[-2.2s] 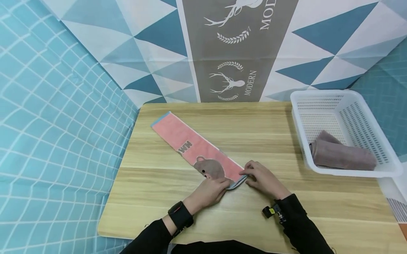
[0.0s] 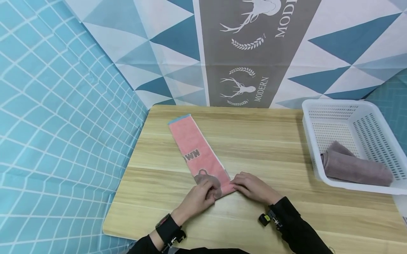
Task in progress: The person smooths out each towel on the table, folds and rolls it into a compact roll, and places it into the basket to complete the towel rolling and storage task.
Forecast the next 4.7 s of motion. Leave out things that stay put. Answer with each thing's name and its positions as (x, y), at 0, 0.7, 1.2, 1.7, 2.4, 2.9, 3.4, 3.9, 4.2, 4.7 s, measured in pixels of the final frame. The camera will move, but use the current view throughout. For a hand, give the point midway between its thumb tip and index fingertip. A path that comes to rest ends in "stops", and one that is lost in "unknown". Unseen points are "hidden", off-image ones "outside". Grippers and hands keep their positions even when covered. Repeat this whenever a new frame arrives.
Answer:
left hand: (211, 195) (208, 197) (207, 192) (207, 192) (205, 189) (203, 188) (202, 184) stops
right hand: (228, 189) (223, 185) (220, 190) (216, 185) (216, 181) (212, 185) (209, 182) (206, 181) (202, 189) (202, 184)

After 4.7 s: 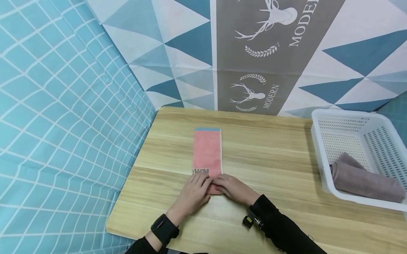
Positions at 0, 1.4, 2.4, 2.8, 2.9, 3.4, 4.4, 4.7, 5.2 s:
pink bear-print towel: (208, 161) (209, 168) (207, 171) stops
left hand: (208, 187) (201, 189) (201, 188) (201, 186) (201, 185) (199, 184) (200, 176) stops
right hand: (208, 188) (207, 185) (205, 187) (206, 189) (206, 188) (206, 182) (206, 179) (206, 175) (207, 168)

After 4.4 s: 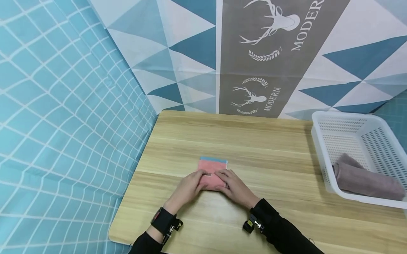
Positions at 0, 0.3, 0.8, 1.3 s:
right hand: (211, 182) (210, 177) (211, 171) unknown

